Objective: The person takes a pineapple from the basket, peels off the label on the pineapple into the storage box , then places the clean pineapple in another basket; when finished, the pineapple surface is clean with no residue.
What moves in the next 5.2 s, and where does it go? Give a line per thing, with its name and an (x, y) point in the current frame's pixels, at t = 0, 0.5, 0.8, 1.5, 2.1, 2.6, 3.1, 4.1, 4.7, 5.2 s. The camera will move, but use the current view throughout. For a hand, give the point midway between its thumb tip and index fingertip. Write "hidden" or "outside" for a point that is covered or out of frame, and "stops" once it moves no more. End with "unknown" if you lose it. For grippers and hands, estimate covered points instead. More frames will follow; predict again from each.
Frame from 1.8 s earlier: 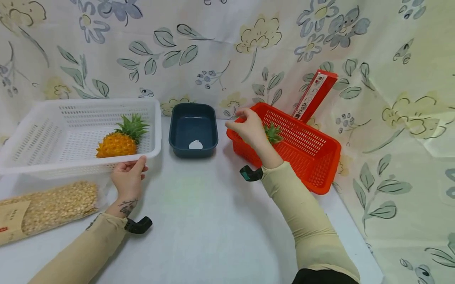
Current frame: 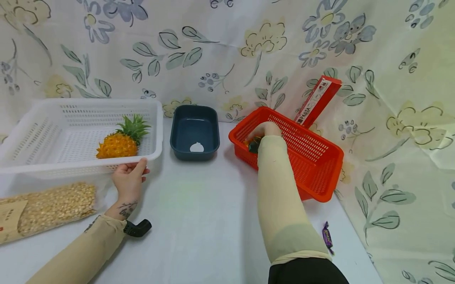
small orange pineapple: (255, 141) (254, 143) (254, 143) (255, 142) (253, 137) (253, 130) (247, 129) (212, 155) (204, 193) (203, 208)
right hand: (252, 137) (250, 138) (254, 135) (255, 135) (256, 129) (255, 120) (243, 113) (203, 151) (194, 194) (193, 212)

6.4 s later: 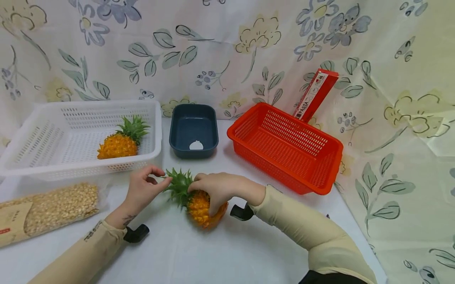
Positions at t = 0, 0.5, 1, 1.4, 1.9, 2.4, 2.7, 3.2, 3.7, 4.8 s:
small orange pineapple: (200, 204) (199, 205) (200, 203) (202, 204) (201, 201) (199, 183) (199, 175) stops
round black and gold label: hidden hidden (216, 193) (216, 193) (216, 193) (216, 193) (216, 193) (216, 193) (212, 159) (211, 156)
left hand: (165, 179) (172, 185) (176, 195) (176, 198) (176, 194) (172, 178) (172, 171) stops
right hand: (197, 205) (204, 207) (202, 200) (215, 195) (214, 202) (212, 179) (212, 170) (210, 159) (210, 152) (211, 149)

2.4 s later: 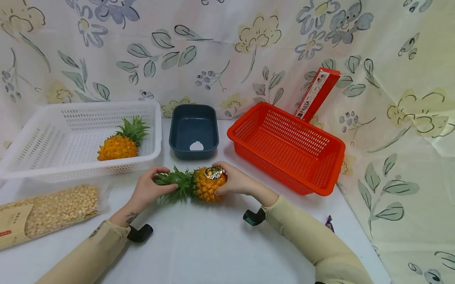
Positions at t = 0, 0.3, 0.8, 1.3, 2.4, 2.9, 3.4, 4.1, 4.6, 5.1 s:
small orange pineapple: (199, 184) (199, 176) stops
round black and gold label: (214, 173) (214, 173) (214, 173) (211, 161) (210, 158) (214, 158) (217, 163) (201, 121) (207, 117) (206, 118)
left hand: (172, 179) (172, 172) stops
right hand: (212, 180) (212, 171) (210, 160) (210, 153) (210, 150) (218, 157) (221, 160) (206, 121) (208, 116) (209, 117)

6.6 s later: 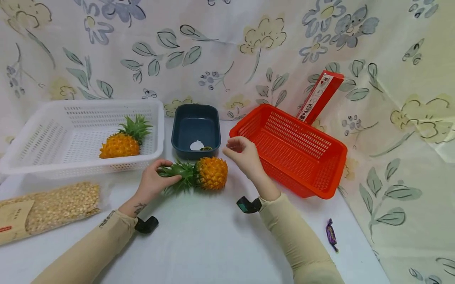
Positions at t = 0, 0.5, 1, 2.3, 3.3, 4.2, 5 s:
small orange pineapple: (202, 174) (202, 174) (202, 175) (202, 178) (205, 179) (191, 201) (184, 199)
left hand: (175, 171) (175, 172) (174, 174) (180, 180) (224, 175) (200, 218) (196, 198)
right hand: (224, 147) (248, 160) (263, 159) stops

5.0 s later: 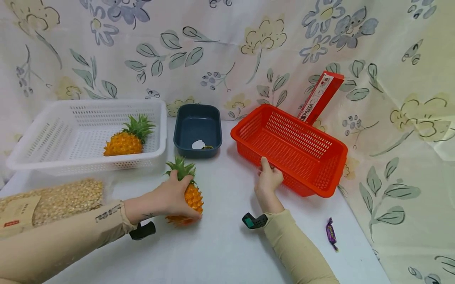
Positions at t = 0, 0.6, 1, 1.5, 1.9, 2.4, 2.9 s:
small orange pineapple: (185, 196) (183, 195) (181, 190) (132, 132) (83, 108) (76, 124) (82, 138)
left hand: (197, 196) (192, 202) (184, 199) (127, 140) (81, 107) (82, 124) (88, 128)

